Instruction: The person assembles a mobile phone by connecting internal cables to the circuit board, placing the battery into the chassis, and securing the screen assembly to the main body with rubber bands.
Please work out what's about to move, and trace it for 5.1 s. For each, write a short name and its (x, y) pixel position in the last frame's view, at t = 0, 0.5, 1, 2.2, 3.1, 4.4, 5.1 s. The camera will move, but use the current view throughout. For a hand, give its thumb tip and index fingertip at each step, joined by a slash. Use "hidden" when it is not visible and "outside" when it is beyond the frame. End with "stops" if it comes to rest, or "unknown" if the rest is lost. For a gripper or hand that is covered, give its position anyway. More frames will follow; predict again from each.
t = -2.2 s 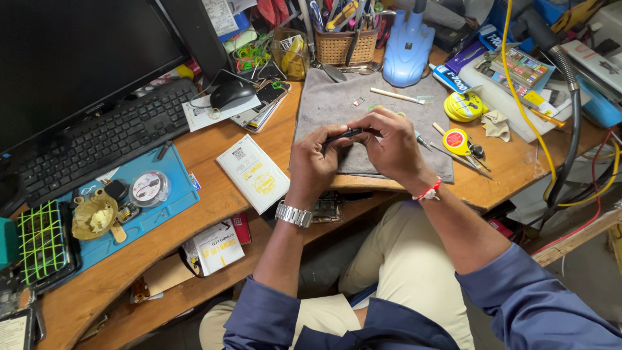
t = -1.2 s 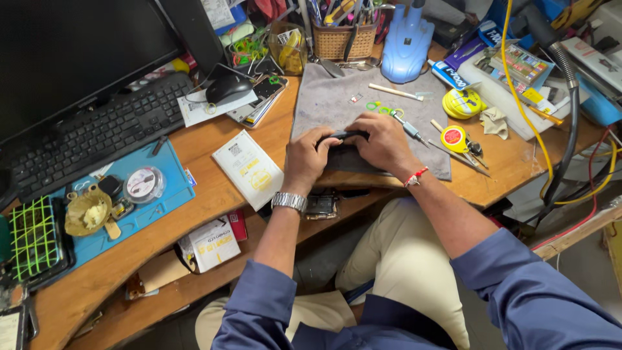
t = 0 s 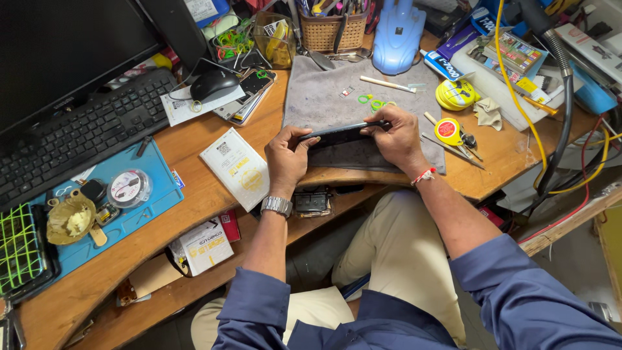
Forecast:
black smartphone with gold-printed screen film: (342, 133) (350, 174) (225, 236) (349, 134) (344, 160) (215, 239) (188, 245)
small SIM card tray: (347, 91) (347, 91) (347, 91) (347, 91) (347, 91) hidden (266, 215)
left hand: (314, 137)/(311, 132) (339, 191)/(335, 186) (243, 260)/(231, 245) (355, 131)/(347, 125) (305, 170)/(297, 157) (235, 255)/(229, 235) (217, 257)/(211, 240)
right hand: (369, 125)/(368, 121) (358, 132)/(360, 102) (265, 253)/(260, 235) (370, 131)/(362, 119) (379, 158)/(376, 149) (346, 96)/(357, 87) (263, 226)/(267, 212)

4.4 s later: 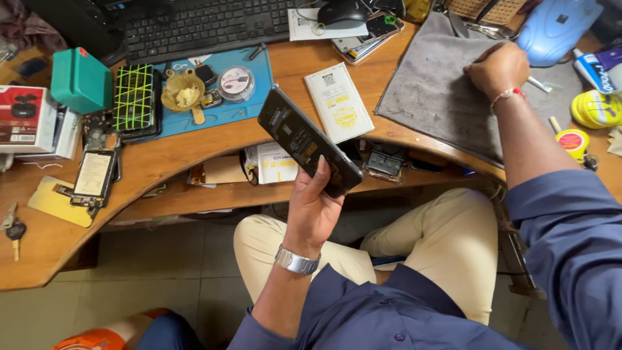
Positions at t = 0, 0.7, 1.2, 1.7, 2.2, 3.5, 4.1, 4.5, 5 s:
black smartphone with gold-printed screen film: (310, 142) (291, 135) (292, 135) (320, 145) (405, 147) (456, 50) stops
left hand: (322, 164)/(322, 145) (311, 155)/(310, 139) (314, 153)/(305, 136) (336, 163)/(317, 144) (391, 137)/(390, 118) (446, 63)/(432, 44) (445, 58)/(440, 47) stops
right hand: (466, 70)/(482, 65) (368, 142)/(377, 130) (358, 150)/(364, 142) (356, 188)/(361, 175) (424, 177)/(425, 156) (480, 38)/(448, 45) (482, 41)/(453, 45) (482, 39)/(452, 46) (482, 43)/(450, 51)

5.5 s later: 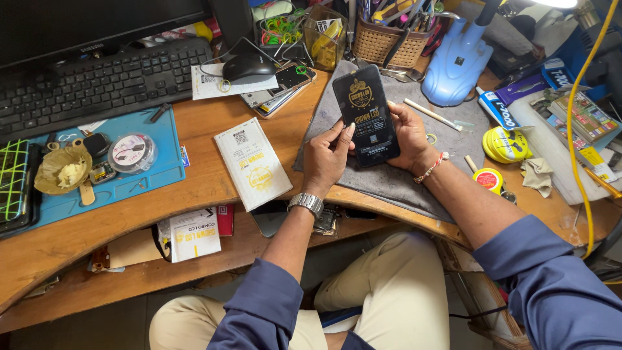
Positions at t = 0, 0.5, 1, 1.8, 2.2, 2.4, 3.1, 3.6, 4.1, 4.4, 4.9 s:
black smartphone with gold-printed screen film: (366, 116) (369, 114) (377, 105) (370, 110) (367, 154) (359, 149) (362, 148) (359, 155) (334, 199) (327, 234) (322, 258)
green rubber band: (425, 142) (425, 142) (425, 142) (425, 142) (425, 142) (425, 142) (423, 131) (388, 193) (427, 297) outside (334, 224)
left hand: (353, 128)/(349, 115) (356, 127)/(342, 106) (258, 161)/(205, 141) (359, 85)/(351, 80) (369, 157)/(362, 149) (360, 152)/(355, 148) (363, 149)/(359, 144) (363, 154)/(356, 139) (337, 199)/(326, 178) (318, 217)/(312, 210) (318, 270)/(303, 226)
right hand: (390, 102)/(362, 110) (395, 99)/(364, 107) (408, 87)/(360, 100) (386, 126)/(384, 105) (380, 133)/(378, 112) (437, 94)/(438, 90) (431, 126)/(431, 124) (397, 201)/(397, 201) outside outside (343, 312)/(325, 258)

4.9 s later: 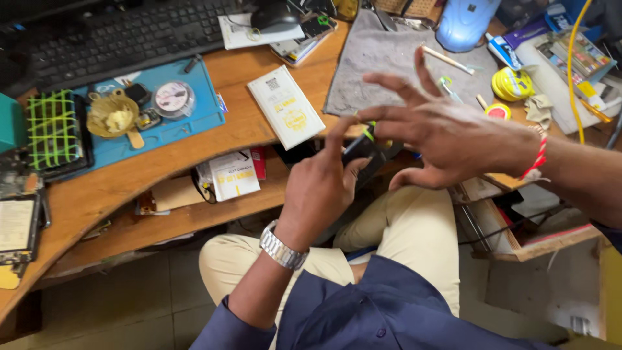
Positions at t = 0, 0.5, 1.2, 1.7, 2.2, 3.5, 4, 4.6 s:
black smartphone with gold-printed screen film: (367, 151) (351, 187) (338, 182) (335, 111) (406, 114) (372, 151) (374, 151) (380, 177)
green rubber band: (369, 131) (373, 174) (343, 173) (368, 91) (421, 98) (372, 136) (374, 139) (364, 175)
left hand: (363, 163)/(350, 124) (346, 172)/(317, 188) (352, 190)/(344, 142) (355, 114)/(323, 77) (390, 145)/(384, 85) (375, 162)/(353, 135) (367, 165)/(353, 153) (369, 187)/(368, 150)
right hand: (393, 187)/(375, 144) (424, 216)/(437, 186) (360, 203)/(354, 190) (407, 123)/(387, 96) (401, 112)/(406, 64) (389, 151)/(373, 133) (390, 151)/(377, 126) (385, 189)/(381, 154)

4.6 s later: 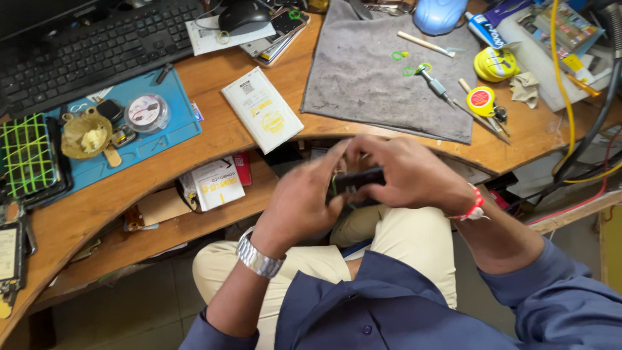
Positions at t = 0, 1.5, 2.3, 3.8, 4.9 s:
black smartphone with gold-printed screen film: (355, 181) (293, 176) (347, 192) (321, 192) (288, 148)
green rubber band: (335, 183) (305, 186) hidden (325, 213) hidden
green rubber band: (410, 71) hidden (317, 168) (317, 186) (311, 172)
left hand: (344, 193)/(341, 155) (286, 178)/(286, 158) (347, 204)/(334, 178) (326, 196)/(306, 183) (300, 169)/(289, 124)
right hand: (361, 193)/(353, 158) (387, 292)/(384, 292) (359, 216)/(339, 180) (344, 195)/(350, 196) (365, 213)/(350, 204)

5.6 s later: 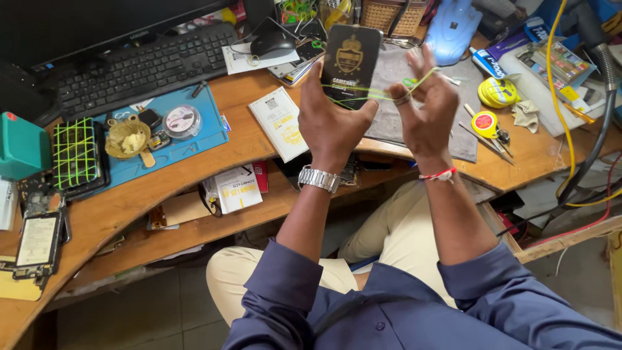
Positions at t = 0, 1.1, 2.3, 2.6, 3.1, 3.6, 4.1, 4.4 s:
black smartphone with gold-printed screen film: (348, 78) (345, 152) (338, 147) (338, 147) (339, 149) (337, 150) (338, 147) (340, 145)
green rubber band: (389, 93) (348, 153) (337, 146) (337, 147) (338, 150) (337, 152) (338, 149) (340, 146)
left hand: (372, 99)/(320, 59) (352, 177)/(341, 128) (353, 165)/(331, 134) (355, 165)/(332, 134) (360, 168)/(331, 132) (358, 167)/(335, 131) (365, 168)/(320, 130) (367, 177)/(304, 131)
right hand: (390, 85)/(414, 51) (370, 171)/(368, 162) (354, 162)/(352, 154) (357, 160)/(353, 157) (356, 153)/(358, 140) (354, 153)/(356, 147) (360, 157)/(360, 141) (364, 164)/(368, 144)

